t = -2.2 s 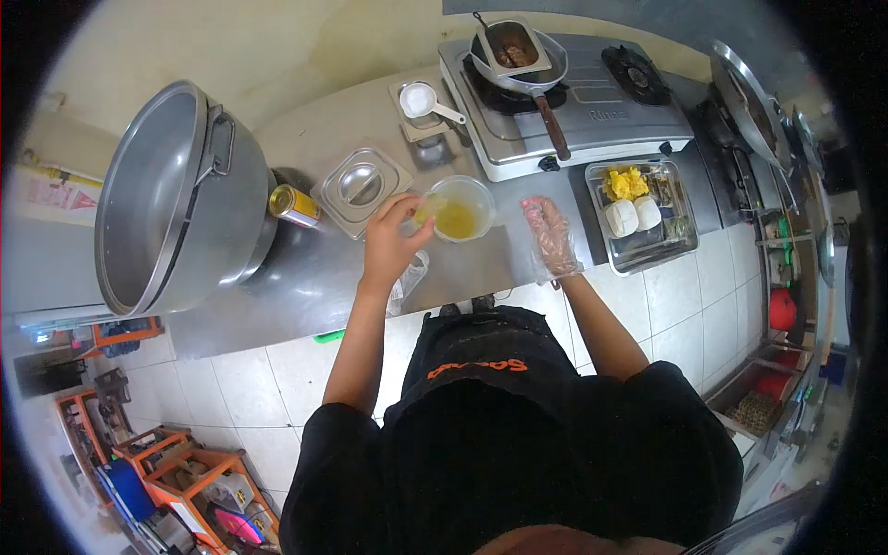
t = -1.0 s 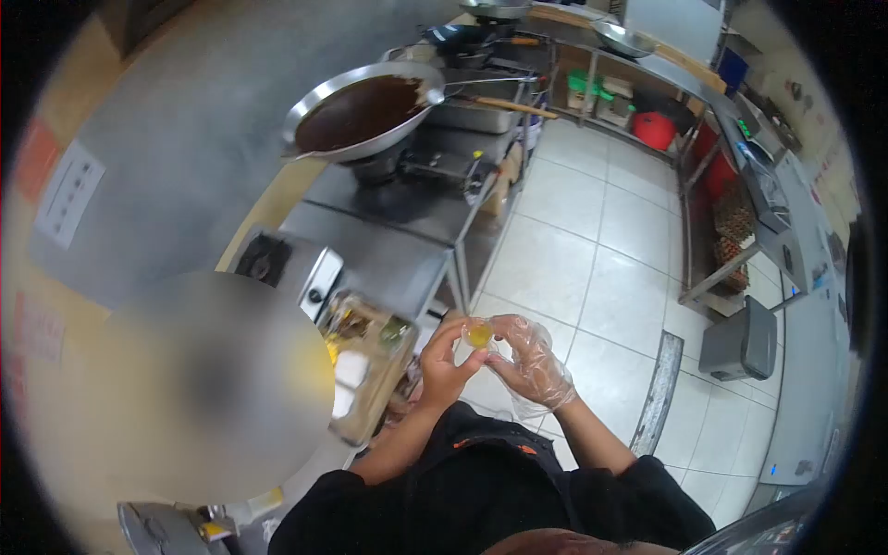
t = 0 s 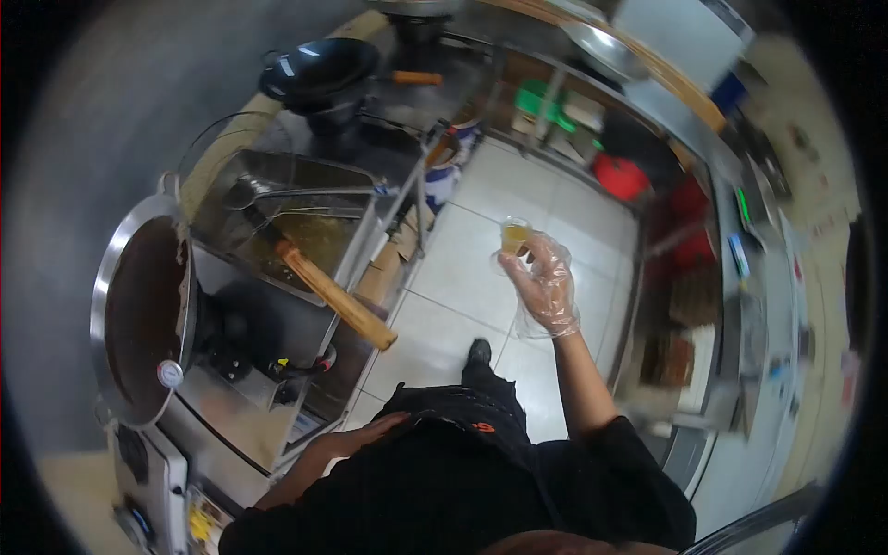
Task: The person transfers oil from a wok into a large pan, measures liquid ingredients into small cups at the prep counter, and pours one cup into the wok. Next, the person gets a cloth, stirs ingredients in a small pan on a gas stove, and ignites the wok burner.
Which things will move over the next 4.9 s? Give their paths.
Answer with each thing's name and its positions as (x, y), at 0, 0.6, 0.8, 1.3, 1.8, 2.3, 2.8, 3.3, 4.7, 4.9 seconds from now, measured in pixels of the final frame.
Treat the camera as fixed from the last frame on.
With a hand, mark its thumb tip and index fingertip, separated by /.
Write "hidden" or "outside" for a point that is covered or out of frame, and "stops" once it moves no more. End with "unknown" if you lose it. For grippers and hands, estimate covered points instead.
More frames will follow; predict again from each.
small clear measuring cup: (515, 236) (371, 25) (341, 45) (338, 61) (348, 55) (358, 56) (361, 61) (305, 70) outside outside
left hand: (387, 450)/(396, 435) (442, 309)/(438, 316) (451, 276)/(448, 288) (487, 211)/(486, 219) (509, 187)/(513, 199) (515, 176)/(523, 184) (523, 201)/(525, 208) (543, 275)/(542, 284) outside outside
right hand: (502, 258)/(514, 241) (379, 33)/(381, 32) (350, 47)/(350, 46) (348, 55)/(350, 56) (353, 48)/(353, 50) (354, 49)/(352, 50) (362, 57)/(360, 57) (319, 71)/(306, 81) outside outside

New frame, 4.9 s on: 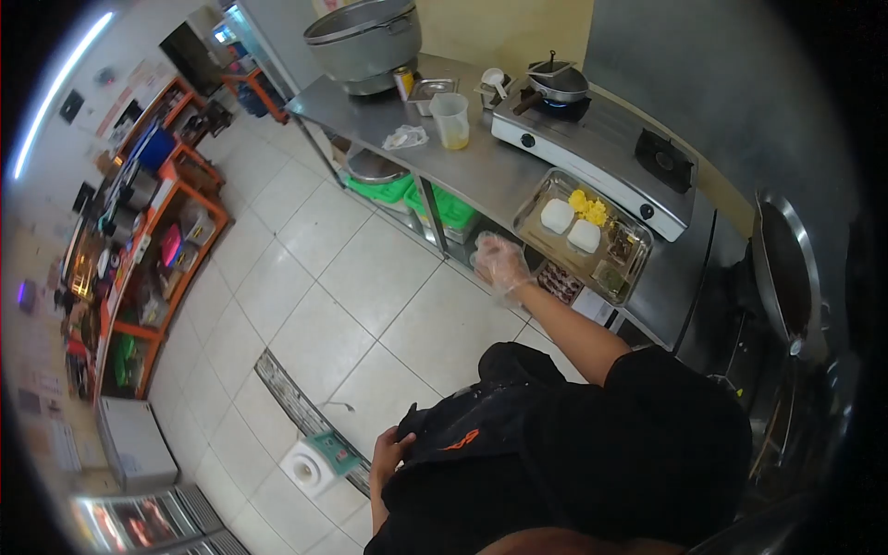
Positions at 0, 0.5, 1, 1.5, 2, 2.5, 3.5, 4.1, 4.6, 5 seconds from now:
small clear measuring cup: (483, 243) (462, 148) stops
black spoon: hidden (550, 61) (550, 61) (549, 62) (547, 45) (560, 44) (563, 55) (563, 55) (557, 56) (555, 54)
left hand: (415, 434)/(414, 430) (370, 289)/(361, 304) (377, 187)/(376, 201) (365, 185)/(365, 191) (373, 199)/(374, 201) (387, 190)/(387, 194) (387, 201)/(394, 195) (393, 196)/(394, 195) stops
right hand: (479, 256)/(482, 243) (464, 154)/(466, 150) (519, 68)/(523, 74) (556, 51)/(556, 51) (565, 42)/(564, 43) (571, 47)/(570, 46) (577, 55)/(580, 57) (578, 55)/(581, 56) (572, 56)/(574, 58) (571, 55)/(572, 56)

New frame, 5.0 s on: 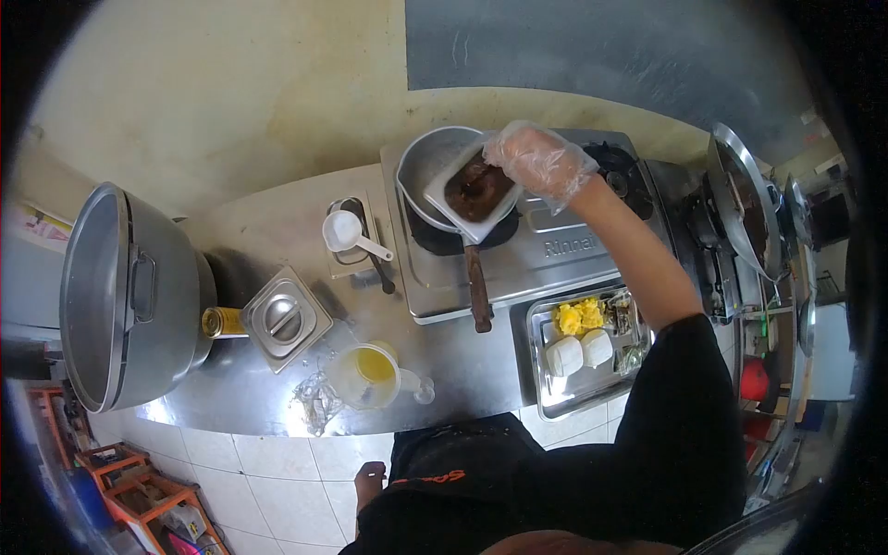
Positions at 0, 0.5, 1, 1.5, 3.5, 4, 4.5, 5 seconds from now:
small rectangular steel pan of brown sauce: (476, 189) (458, 175) (536, 222) hidden hidden hidden hidden hidden
left hand: (382, 467)/(384, 466) (382, 462)/(381, 460) (459, 410)/(457, 407) (608, 478)/(603, 477) outside outside/(720, 553) (716, 549)/(720, 549) (733, 527)/(738, 524)
right hand: (509, 154)/(506, 151) (510, 159)/(501, 152) (567, 442)/(555, 431) outside outside outside outside outside

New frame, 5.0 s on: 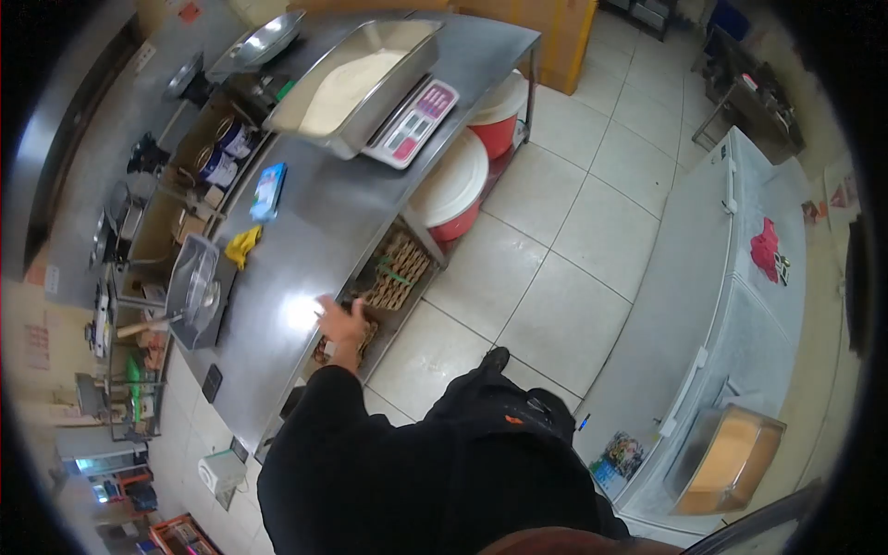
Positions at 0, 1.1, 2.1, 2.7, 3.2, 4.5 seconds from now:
pink cloth: (764, 243) (775, 238) (700, 403) (530, 533) outside (136, 469)
left hand: (356, 311)/(329, 299) (780, 235)/(778, 230) (706, 426)/(707, 426) (539, 544)/(534, 548) outside (129, 477)/(126, 470)
right hand: (569, 473)/(571, 468) (619, 310)/(620, 317) (528, 392)/(522, 393) (403, 442)/(405, 438) (353, 453)/(358, 451) (193, 427)/(195, 425)

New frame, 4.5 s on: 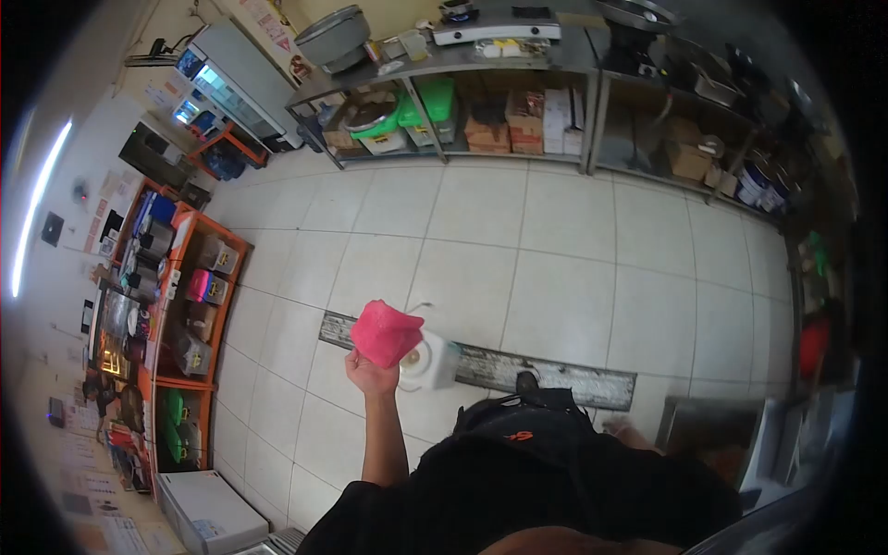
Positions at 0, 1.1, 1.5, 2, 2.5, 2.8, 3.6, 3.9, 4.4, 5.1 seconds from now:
pink cloth: (386, 332) (411, 24) (426, 5) (435, 1) stops
left hand: (355, 349)/(367, 323) (403, 21)/(408, 19) outside/(423, 0) outside stops
right hand: (605, 429)/(605, 426) (545, 143)/(543, 143) (483, 10)/(489, 16) outside outside stops

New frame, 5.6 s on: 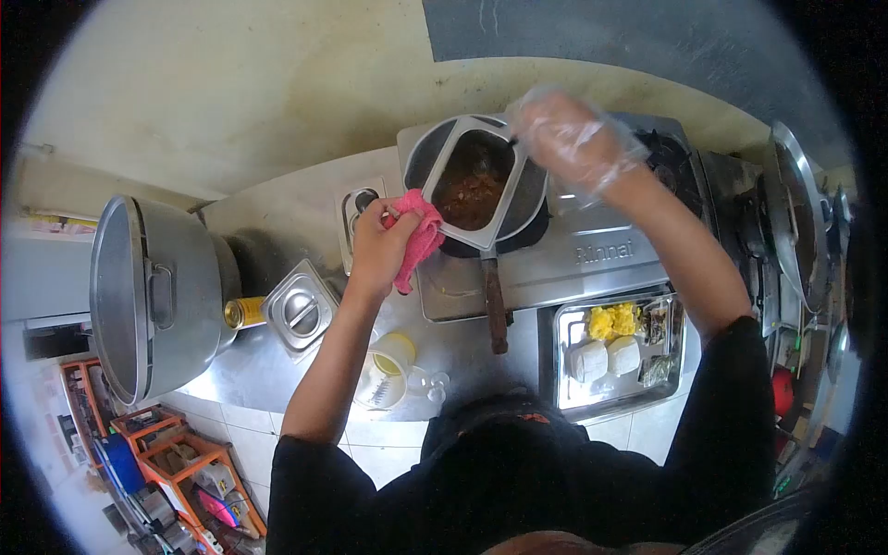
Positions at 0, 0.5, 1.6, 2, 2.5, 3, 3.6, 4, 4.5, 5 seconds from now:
black spoon: (504, 150) (496, 148) (492, 168) (486, 182) (498, 155) (498, 159) (489, 186) (493, 180) (500, 145) (479, 170)
right hand: (530, 136)/(528, 133) (519, 132)/(519, 133) (514, 146)/(515, 144) (507, 152)/(508, 146) (513, 136)/(511, 130) (514, 135)/(512, 126) (508, 151)/(507, 148) (512, 146)/(509, 140) (517, 133)/(513, 126) (505, 160)/(505, 154)

